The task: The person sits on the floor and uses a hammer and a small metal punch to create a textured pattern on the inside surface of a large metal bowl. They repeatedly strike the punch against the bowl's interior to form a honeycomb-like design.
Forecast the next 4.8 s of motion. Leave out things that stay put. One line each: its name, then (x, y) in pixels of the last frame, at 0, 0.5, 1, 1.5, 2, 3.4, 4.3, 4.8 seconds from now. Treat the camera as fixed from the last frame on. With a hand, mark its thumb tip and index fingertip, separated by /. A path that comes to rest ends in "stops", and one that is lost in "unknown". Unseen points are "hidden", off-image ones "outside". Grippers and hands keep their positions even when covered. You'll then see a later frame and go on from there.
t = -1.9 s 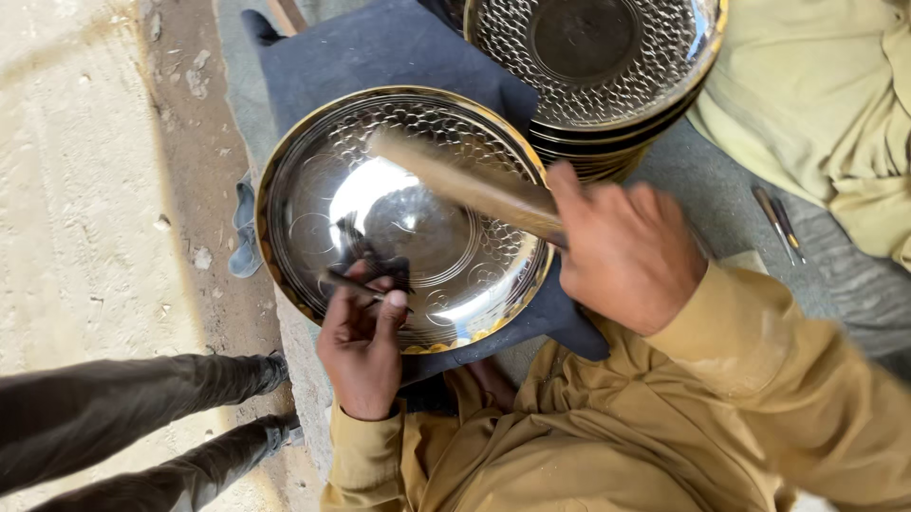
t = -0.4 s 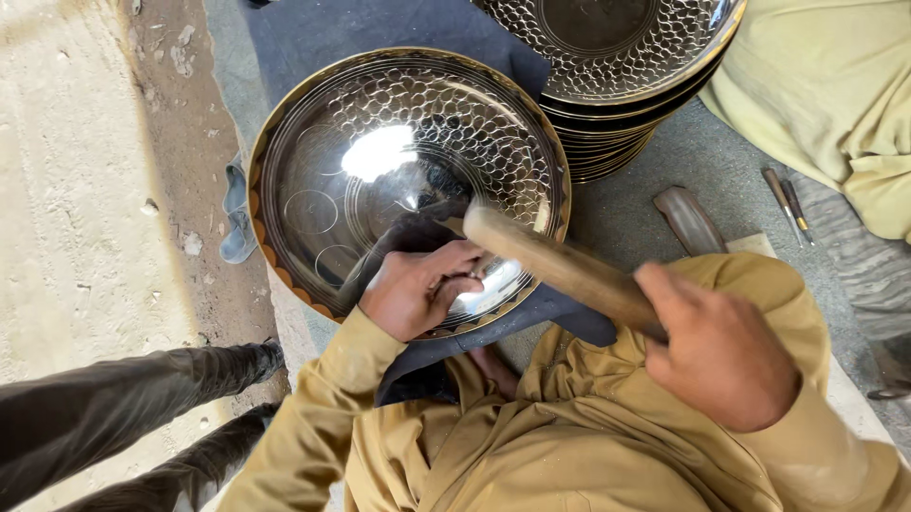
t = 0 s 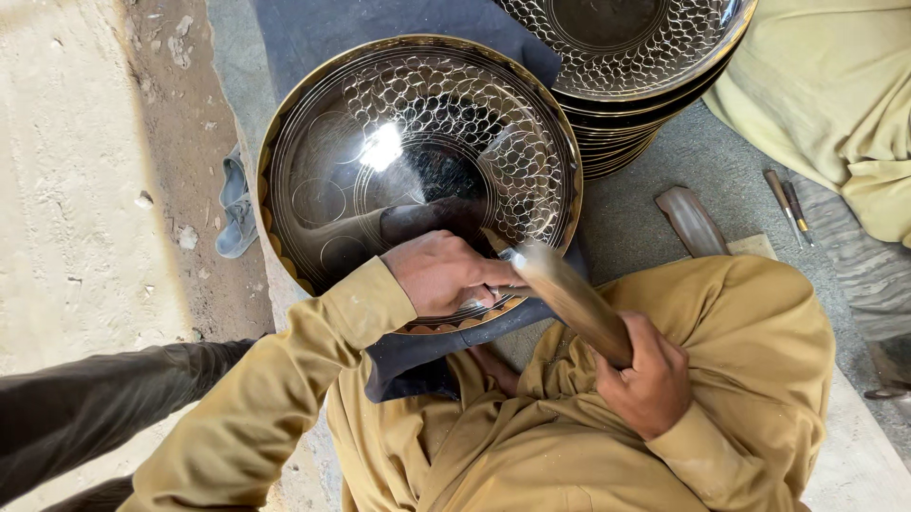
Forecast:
wooden stick mallet: (584, 310) (631, 303) (654, 354) (627, 413) (613, 403) (580, 167) (595, 162) (607, 135)
small metal punch: (512, 290) (528, 289) (359, 281) (385, 293) (431, 254) (456, 202) (497, 214) (433, 232)
left hand: (489, 301)/(530, 279) (487, 298)/(531, 277) (386, 312)/(367, 270) (408, 324)/(393, 284) (445, 285)/(434, 241) (469, 232)/(456, 183) (482, 241)/(495, 195) (465, 256)/(439, 219)
right hand: (598, 343)/(611, 319) (610, 322)/(644, 310) (656, 398)/(678, 370) (671, 461)/(665, 413) (638, 449)/(643, 403) (570, 261)/(607, 203) (665, 247)/(673, 194) (650, 243)/(679, 171)

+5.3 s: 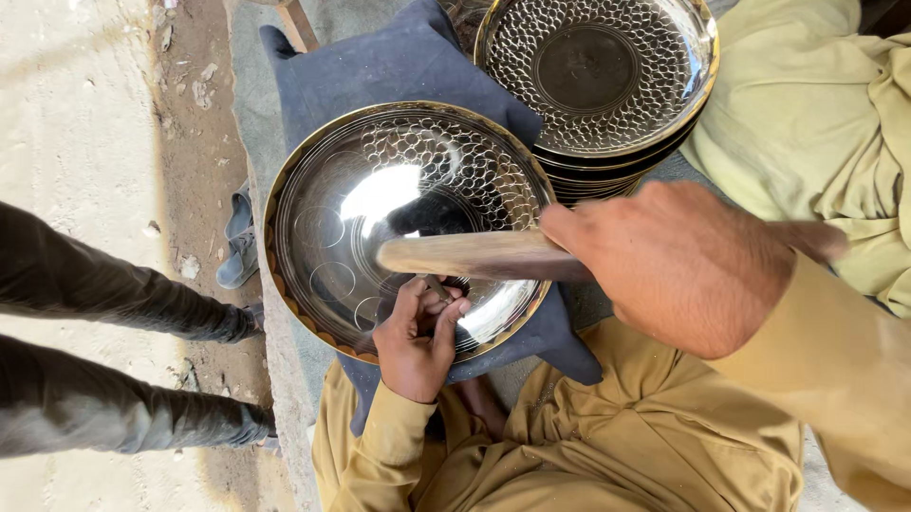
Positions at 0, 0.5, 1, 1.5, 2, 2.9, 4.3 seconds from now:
wooden stick mallet: (548, 255) (524, 233) (542, 273) (566, 220) (543, 188) (634, 321) (559, 229)
small metal punch: (436, 292) (450, 279) (483, 290) (404, 282) (394, 289) (528, 302) (496, 267)
left hand: (456, 304)/(433, 281) (468, 310)/(457, 270) (480, 322)/(484, 275) (427, 307)/(418, 266) (414, 307)/(393, 266) (476, 303)/(531, 291) (485, 291)/(496, 248)
right hand: (605, 266)/(565, 222) (593, 273)/(578, 229) (603, 317)/(593, 274) (569, 300)/(595, 284) (540, 272)/(559, 240) (588, 363)/(610, 339) (631, 295)/(630, 235)

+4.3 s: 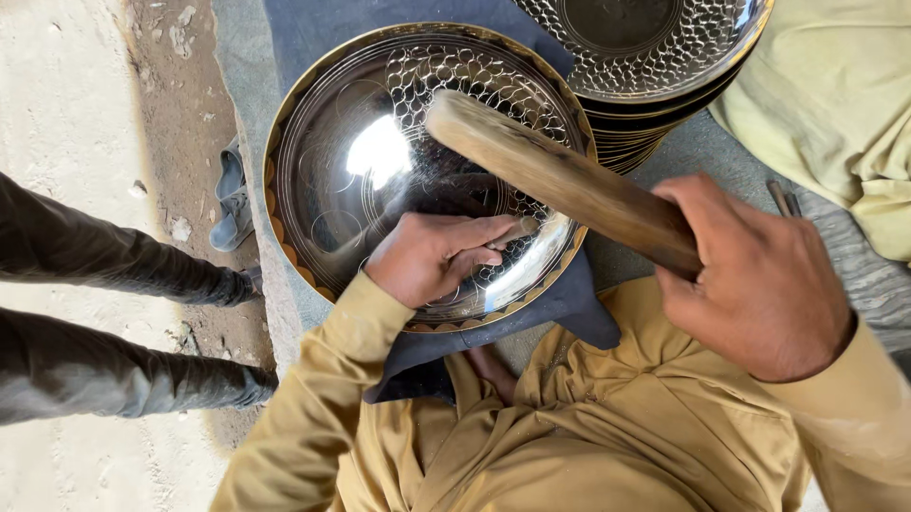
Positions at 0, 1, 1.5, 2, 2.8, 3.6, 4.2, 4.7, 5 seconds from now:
wooden stick mallet: (584, 192) (654, 297) (604, 270) (545, 222) (598, 215) (575, 282) (552, 226) (521, 193) (555, 203)
small metal punch: (512, 233) (539, 277) (527, 256) (452, 245) (487, 235) (507, 261) (444, 251) (432, 245) (452, 249)
left hand: (499, 260)/(513, 213) (499, 287)/(548, 271) (488, 269)/(525, 241) (457, 259)/(451, 234) (483, 268)/(492, 219) (476, 271)/(521, 245) (449, 267)/(442, 242) (455, 265)/(435, 233) (462, 274)/(458, 236)
right hand: (661, 265)/(664, 199) (591, 328)/(623, 313) (626, 312)/(647, 284) (642, 271)/(623, 209) (660, 287)/(667, 221) (617, 331)/(633, 289) (614, 240)/(578, 190) (609, 204)/(573, 152) (653, 285)/(629, 212)

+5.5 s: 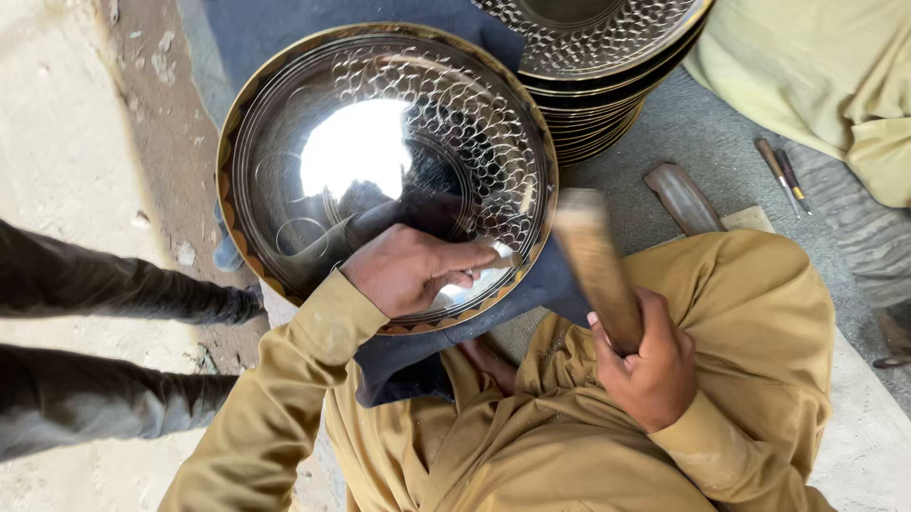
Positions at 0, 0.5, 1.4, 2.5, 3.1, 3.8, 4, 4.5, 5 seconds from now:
wooden stick mallet: (601, 276) (545, 218) (541, 192) (582, 280) (456, 180) (579, 202) (598, 237) (626, 325) (586, 300)
small metal punch: (491, 263) (456, 238) (431, 242) (511, 270) (404, 252) (465, 247) (491, 261) (515, 287) (509, 280)
left hand: (455, 280)/(496, 249) (452, 265)/(451, 226) (453, 267)/(434, 230) (459, 288)/(509, 263) (441, 274)/(421, 245) (461, 282)/(465, 230) (479, 288)/(495, 245) (487, 305)/(523, 278) (491, 303)/(522, 270)
right hand: (598, 314)/(628, 280) (620, 266)/(609, 222) (642, 228)/(614, 179) (596, 335)/(612, 299) (565, 209)/(521, 157) (655, 276)/(645, 209) (633, 319)/(646, 269) (611, 340)/(646, 309) (620, 350)/(628, 307)

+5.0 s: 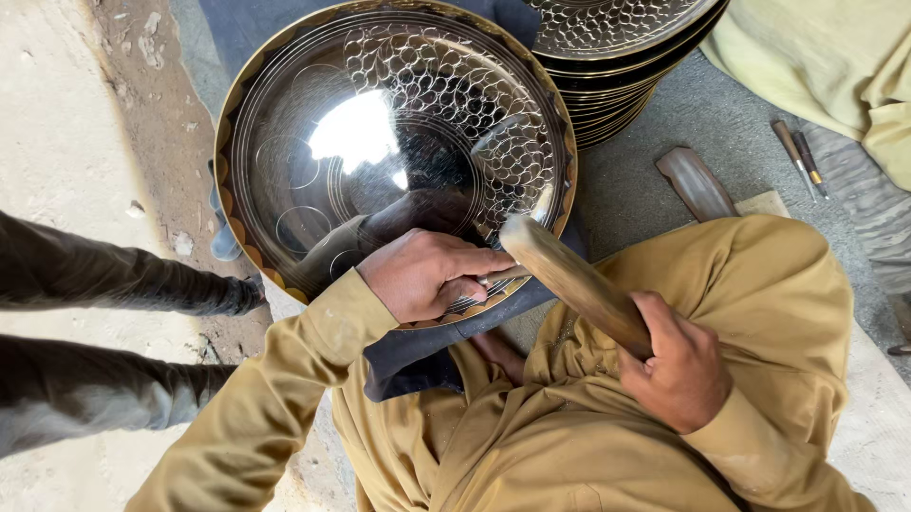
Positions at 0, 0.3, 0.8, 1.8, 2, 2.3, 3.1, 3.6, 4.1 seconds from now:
shiny metal bowl with gold rim: (396, 164) (396, 164) (396, 164) (396, 164) (396, 164) (396, 164) (377, 189) (372, 212) (314, 189)
wooden stick mallet: (584, 289) (570, 317) (623, 269) (449, 162) (494, 181) (587, 225) (581, 172) (559, 161) (585, 122)
small metal punch: (505, 272) (507, 275) (510, 280) (405, 257) (446, 256) (475, 258) (235, 279) (281, 319) (430, 212)
left hand: (488, 296)/(518, 261) (479, 320)/(511, 301) (478, 303)/(514, 266) (440, 288)/(415, 249) (453, 285)/(437, 237) (467, 293)/(481, 249) (320, 298)/(282, 266) (326, 335)/(301, 321) (455, 251)/(432, 195)
right hand: (619, 337)/(626, 295) (601, 340)/(605, 303) (615, 311)/(644, 285) (564, 211)/(526, 160) (597, 221)/(560, 156) (629, 297)/(633, 244) (588, 255)/(617, 213) (566, 227)/(600, 197) (565, 208)/(598, 175)

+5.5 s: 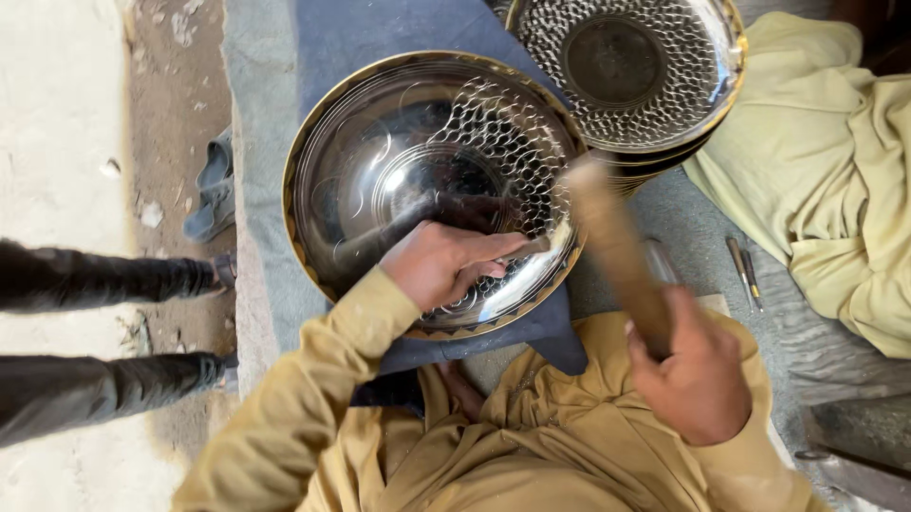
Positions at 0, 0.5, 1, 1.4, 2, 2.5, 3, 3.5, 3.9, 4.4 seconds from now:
wooden stick mallet: (623, 260) (654, 282) (608, 248) (544, 215) (588, 265) (588, 308) (617, 256) (544, 231) (573, 267) (567, 313)
small metal punch: (524, 250) (517, 236) (513, 240) (462, 239) (491, 254) (537, 281) (516, 246) (498, 252) (485, 256) (519, 288)
left hand: (486, 265)/(525, 239) (506, 275)/(535, 229) (493, 263)/(510, 226) (471, 255)/(468, 231) (486, 266)/(495, 237) (490, 277)/(541, 264) (477, 264)/(509, 233) (471, 257)/(452, 235) (466, 267)/(491, 235) (480, 288)/(523, 279)
right hand: (631, 326)/(650, 295) (610, 338)/(651, 326) (643, 314)/(653, 266) (659, 277)/(634, 230) (662, 315)/(650, 263) (585, 355)/(605, 331) (645, 319)/(659, 278) (644, 265)/(625, 227) (640, 324)/(636, 273) (569, 359)/(587, 337)

